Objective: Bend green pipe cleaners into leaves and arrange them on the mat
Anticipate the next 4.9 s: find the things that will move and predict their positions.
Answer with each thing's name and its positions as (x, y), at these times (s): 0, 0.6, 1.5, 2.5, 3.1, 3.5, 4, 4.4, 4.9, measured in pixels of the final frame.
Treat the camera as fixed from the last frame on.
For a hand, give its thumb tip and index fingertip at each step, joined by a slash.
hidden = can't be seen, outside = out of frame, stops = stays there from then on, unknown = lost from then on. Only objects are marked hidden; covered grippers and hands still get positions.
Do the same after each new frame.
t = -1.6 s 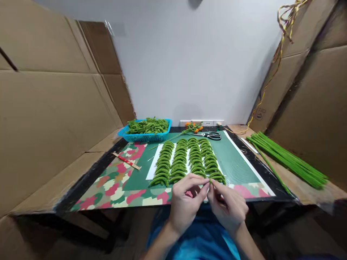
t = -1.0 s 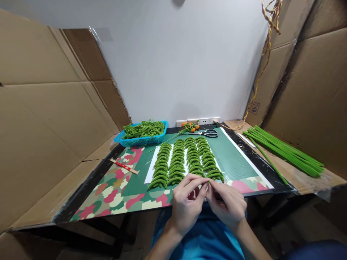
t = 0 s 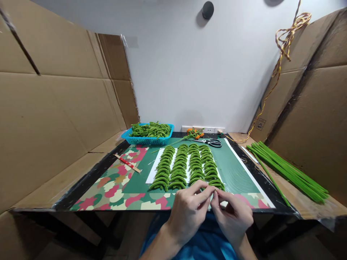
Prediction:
long green pipe cleaner: (269, 176) (269, 176) (269, 176) (269, 176) (262, 161) (257, 139) (176, 130) (179, 139) (180, 139)
left hand: (210, 193)/(221, 188) (177, 138)/(177, 137) (175, 147)/(175, 145) (171, 145)/(174, 147) unknown
right hand: (217, 192)/(214, 193) (221, 193)/(217, 193) (216, 196)/(213, 195) (215, 198)/(212, 195) (266, 171)/(271, 174) (266, 157)/(270, 162) (195, 135)/(197, 137) (191, 142)/(188, 142) (194, 142)/(190, 141)

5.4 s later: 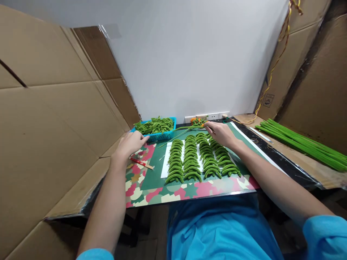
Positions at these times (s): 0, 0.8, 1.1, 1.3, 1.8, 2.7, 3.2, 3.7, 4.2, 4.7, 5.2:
long green pipe cleaner: (194, 127) (196, 120) (206, 115) (207, 114) (202, 131) (199, 137) (200, 140) (201, 138) (198, 143) (200, 144) (204, 144)
left hand: (151, 138)/(147, 143) (183, 129)/(181, 136) (197, 135)/(196, 140) (199, 139)/(199, 144) (205, 146)/(205, 150) (204, 145)/(205, 148) (206, 150)/(206, 150) (205, 153)/(203, 156) (202, 163)/(200, 164) (207, 158)/(208, 160) (211, 154)/(212, 155)
right hand: (206, 127)/(202, 127) (201, 122)/(204, 130) (213, 118)/(204, 120) (213, 119)/(205, 115) (203, 124)/(201, 117) (201, 130)/(198, 128) (200, 130)/(198, 128) (201, 124)/(197, 122) (200, 126)/(196, 126) (201, 128)/(198, 127) (202, 125)/(200, 125)

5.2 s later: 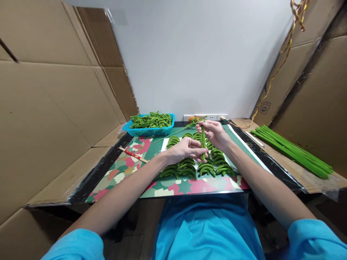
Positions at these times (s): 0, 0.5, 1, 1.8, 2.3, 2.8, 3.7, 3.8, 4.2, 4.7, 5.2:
long green pipe cleaner: (203, 141) (203, 133) (201, 126) (204, 128) (204, 127) (203, 131) (205, 132) (204, 132) (205, 132) (205, 131) (208, 137)
left hand: (208, 152)/(209, 154) (205, 147)/(202, 151) (195, 132)/(193, 132) (197, 135)/(199, 132) (199, 135)/(197, 135) (204, 143)/(201, 144) (205, 149)/(199, 152) (205, 149)/(199, 152) (206, 149)/(201, 152) (205, 146)/(202, 149) (198, 131)/(202, 140)
right hand: (202, 124)/(200, 124) (206, 118)/(201, 121) (212, 116)/(209, 115) (211, 115)/(208, 115) (213, 114)/(210, 114) (209, 117)/(206, 116) (210, 115)/(207, 118) (210, 115)/(206, 118) (210, 115)/(206, 118) (211, 113)/(208, 117) (208, 118)/(204, 119)

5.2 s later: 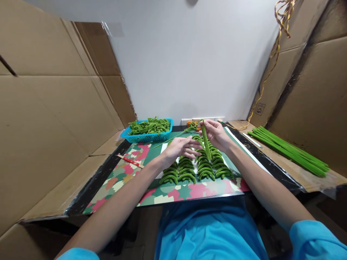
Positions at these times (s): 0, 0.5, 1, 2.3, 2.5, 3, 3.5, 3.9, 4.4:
long green pipe cleaner: (206, 142) (205, 148) (199, 141) (197, 147) (198, 148) (199, 148) (195, 142) (194, 134) (190, 139)
left hand: (196, 135)/(200, 144) (196, 140)/(192, 137) (190, 131)/(184, 133) (188, 135)/(188, 136) (187, 135)/(188, 136) (188, 136)/(188, 137) (184, 132)/(185, 131) (182, 129)/(185, 131) (192, 140)/(191, 138)
right hand: (204, 122)/(201, 124) (193, 139)/(191, 143) (193, 138)/(193, 136) (191, 144)/(191, 149) (191, 145)/(191, 149) (192, 145)/(191, 149) (191, 141)/(190, 145) (193, 136)/(192, 137) (191, 141)/(187, 141)

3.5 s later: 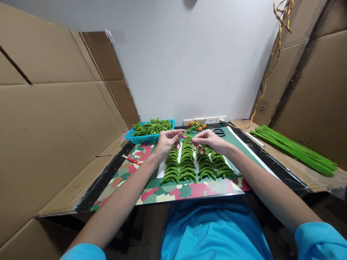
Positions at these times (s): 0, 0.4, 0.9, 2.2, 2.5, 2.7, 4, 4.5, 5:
long green pipe cleaner: (195, 142) (194, 134) (191, 139) stops
left hand: (185, 132)/(185, 131) (182, 129)/(186, 131) (192, 139)/(192, 137) (189, 138)/(186, 140) (188, 135)/(185, 138) (186, 132)/(184, 136) (191, 139)/(186, 143) (190, 135)/(186, 140) (189, 138)/(188, 140)
right hand: (191, 140)/(191, 145) (193, 135)/(193, 137) (192, 141)/(188, 141) (193, 140)/(191, 141) (187, 138)/(188, 141) (185, 138)/(185, 141) (191, 143)/(190, 145) (192, 143)/(190, 140) (194, 140)/(188, 139)

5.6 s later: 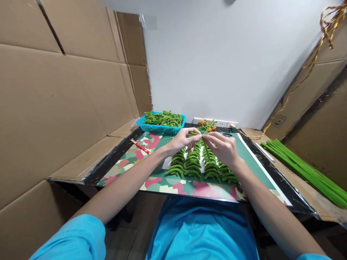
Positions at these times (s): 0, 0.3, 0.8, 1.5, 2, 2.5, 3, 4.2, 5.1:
right hand: (207, 138)/(201, 138) (206, 139)/(201, 138) (204, 138)/(202, 139) (206, 138)/(202, 139) (205, 137)/(209, 141) (205, 136)/(204, 141) (200, 134)/(205, 142) (206, 136)/(201, 137) (202, 130)/(204, 139)

